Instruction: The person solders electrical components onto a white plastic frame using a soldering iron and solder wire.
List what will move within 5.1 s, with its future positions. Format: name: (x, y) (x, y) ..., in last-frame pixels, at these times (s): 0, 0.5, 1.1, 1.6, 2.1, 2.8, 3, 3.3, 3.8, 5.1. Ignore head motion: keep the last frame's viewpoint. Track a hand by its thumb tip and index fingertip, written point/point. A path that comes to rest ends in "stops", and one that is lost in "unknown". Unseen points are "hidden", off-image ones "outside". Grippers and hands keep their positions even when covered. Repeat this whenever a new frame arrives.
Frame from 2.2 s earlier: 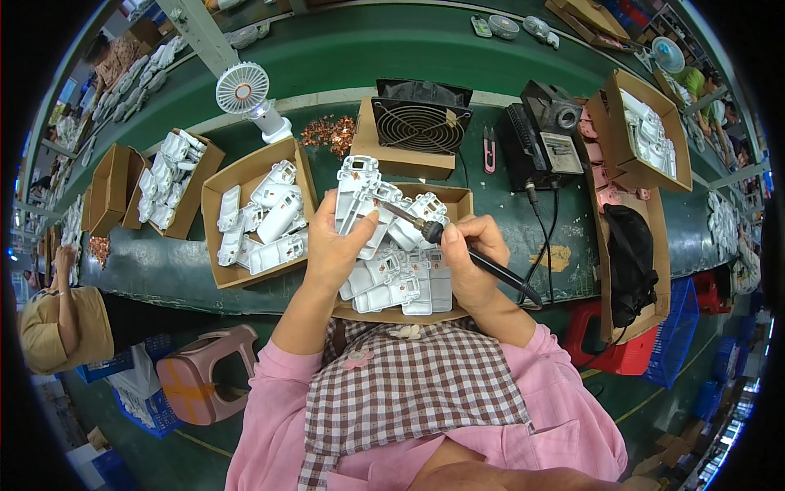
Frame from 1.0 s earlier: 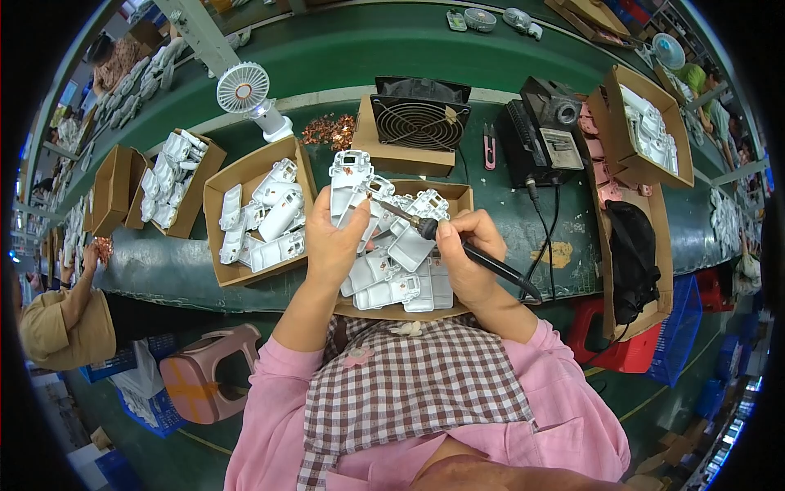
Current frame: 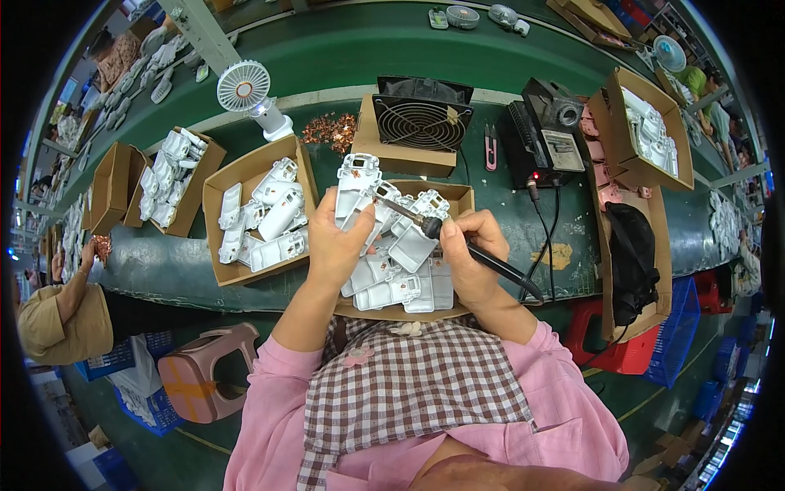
white plastic frame: (353, 190) (354, 191) (367, 204) (365, 207) stops
white plastic frame: (357, 188) (358, 189) (393, 248) stops
left hand: (373, 207)/(367, 197) (374, 208)/(368, 196) (373, 202)/(377, 198) (369, 202)/(376, 204) (369, 202)/(376, 206) (370, 207)/(372, 207) (371, 207)/(374, 208) (371, 208)/(373, 208) (320, 210)/(322, 199) (226, 236)/(245, 229)

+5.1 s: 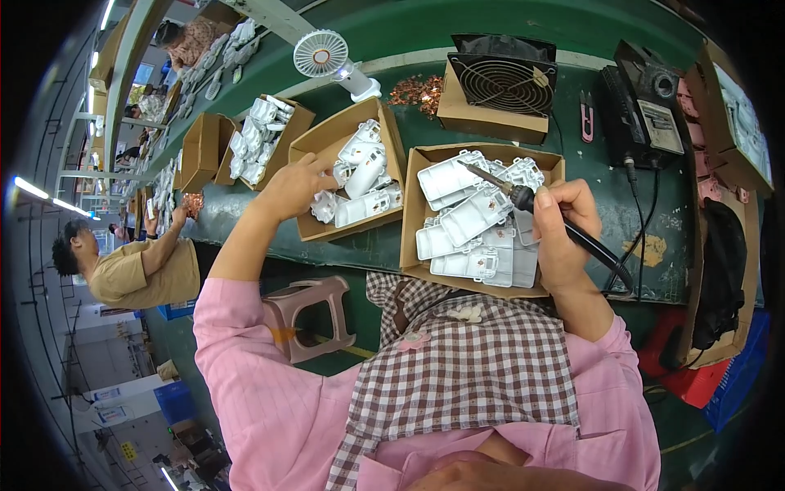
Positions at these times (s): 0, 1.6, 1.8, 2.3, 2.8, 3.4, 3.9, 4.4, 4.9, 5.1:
stack of white plastic frames: hidden (337, 149) (318, 145) (305, 148) (309, 143) (343, 136) (290, 122) hidden hidden (443, 31)
left hand: (313, 193)/(332, 187) (342, 150)/(346, 140) (323, 148)/(328, 136) (307, 150)/(311, 134) (313, 146)/(321, 134) (343, 133)/(353, 122) (290, 127)/(299, 113) unknown
right hand: (536, 197)/(543, 202) (533, 193)/(540, 201) (533, 192)/(541, 201) (534, 192)/(542, 200) (535, 191)/(543, 199) (536, 190)/(543, 198) (529, 189)/(534, 197) (522, 184)/(524, 196) (530, 186)/(531, 195) (541, 184)/(543, 192)

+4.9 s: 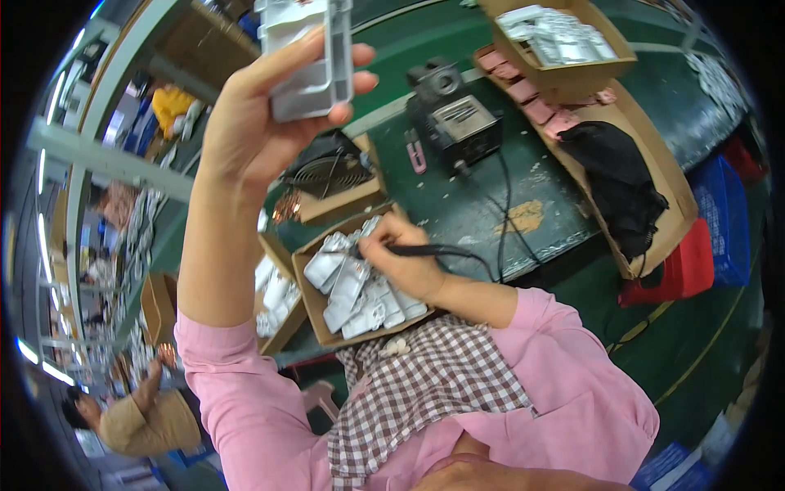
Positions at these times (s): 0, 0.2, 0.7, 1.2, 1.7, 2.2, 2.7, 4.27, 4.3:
stack of white plastic frames: (307, 47) (228, 200) (312, 254) (318, 253) stops
left hand: (306, 37)/(342, 27) (243, 214)/(257, 167) (321, 254)/(319, 245) (327, 254)/(325, 245) unknown
right hand: (362, 244)/(371, 248) (368, 238)/(376, 242) (383, 248)/(389, 247) (363, 244)/(374, 247) stops

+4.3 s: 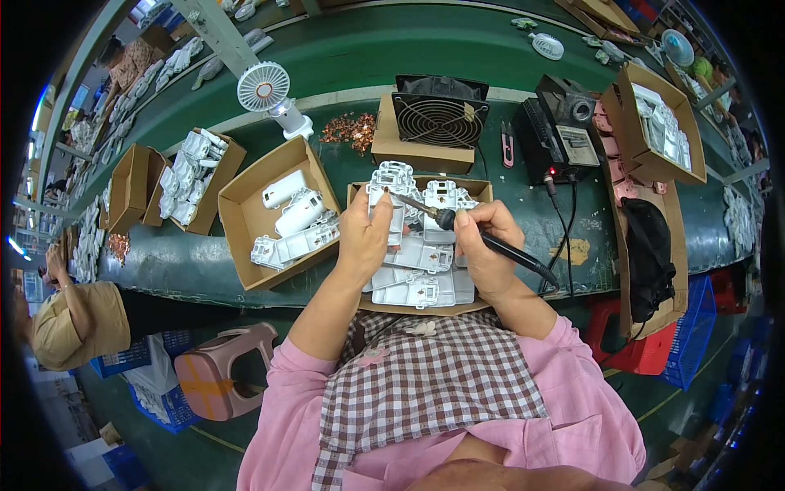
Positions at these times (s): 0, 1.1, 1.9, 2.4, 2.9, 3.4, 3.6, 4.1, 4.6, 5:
left hand: (386, 194)/(396, 191) (384, 191)/(396, 197) (389, 197)/(397, 197) (407, 209)/(396, 189) (387, 194)/(395, 195) (388, 194)/(395, 194) (387, 195)/(396, 194) (393, 199)/(400, 197) stops
right hand: (456, 217)/(463, 224) (465, 218)/(471, 224) (457, 218)/(465, 226) (478, 223)/(483, 229) (459, 218)/(466, 225) (458, 217)/(466, 225) (460, 218)/(468, 225) (461, 217)/(468, 223) (462, 217)/(469, 223) (473, 217)/(478, 225)

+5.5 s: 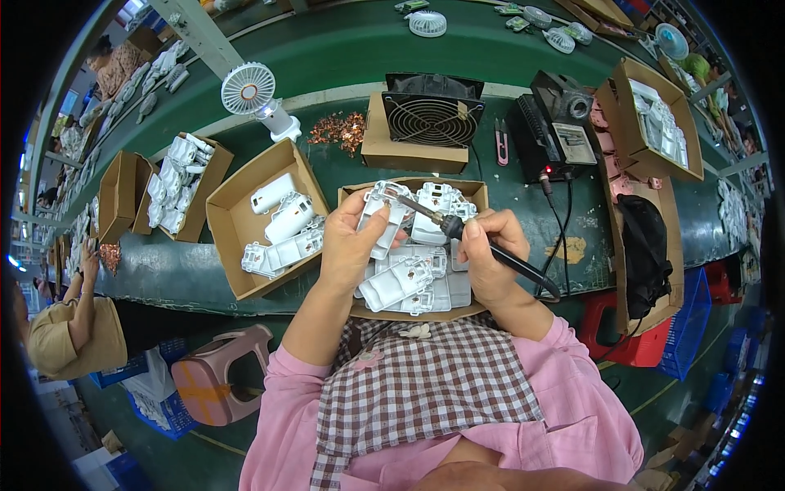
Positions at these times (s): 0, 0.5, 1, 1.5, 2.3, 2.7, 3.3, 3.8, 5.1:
stack of white plastic frames: hidden hidden hidden hidden hidden (254, 214) (288, 247) (292, 221) (377, 203)
left hand: (388, 207)/(393, 196) (379, 202)/(384, 191) (380, 204)/(384, 188) (381, 203)/(385, 187) (296, 231)/(285, 203) (253, 216)/(263, 197) (292, 257)/(287, 232) (295, 225)/(279, 214) (393, 210)/(385, 189)
right hand: (468, 224)/(474, 232) (454, 227)/(463, 234) (450, 226)/(460, 234) (463, 222)/(470, 231) (470, 220)/(480, 225) (468, 219)/(476, 224) (471, 222)/(479, 225) (472, 221)/(480, 225) (480, 227)/(483, 230)

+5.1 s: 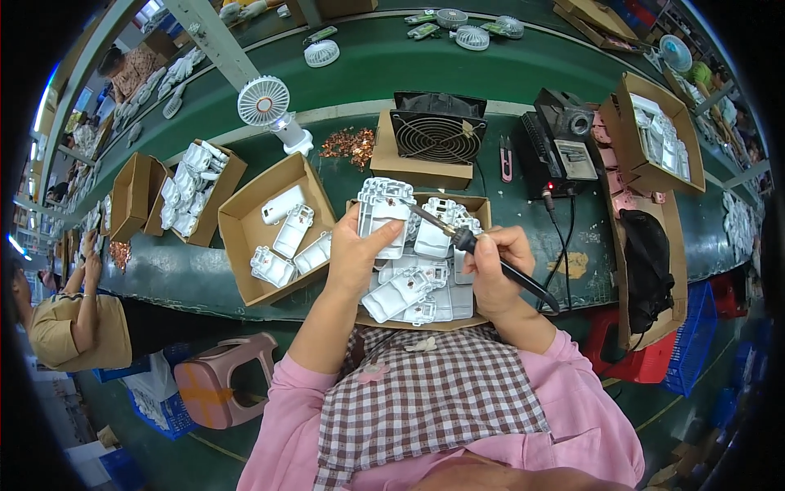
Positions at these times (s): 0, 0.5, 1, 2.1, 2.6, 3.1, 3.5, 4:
black soldering iron: (481, 252) (474, 249) (472, 250) (477, 249) (485, 255) (478, 258) (468, 257) (465, 257)
stack of white plastic frames: (384, 216) (384, 218) (385, 219) (388, 221) (383, 215) (362, 217) (372, 218) (374, 219)
left hand: (399, 223)/(391, 203) (397, 223)/(391, 206) (399, 224)/(393, 209) (404, 230)/(398, 212) (398, 221)/(394, 204) (371, 216)/(368, 201) (379, 217)/(375, 207) (383, 219)/(379, 207)
right hand: (481, 240)/(484, 243) (470, 235)/(475, 242) (469, 236)/(474, 243) (475, 235)/(479, 242) (486, 251)/(491, 244) (477, 251)/(484, 247) (464, 246)/(470, 249) (459, 245)/(467, 249)

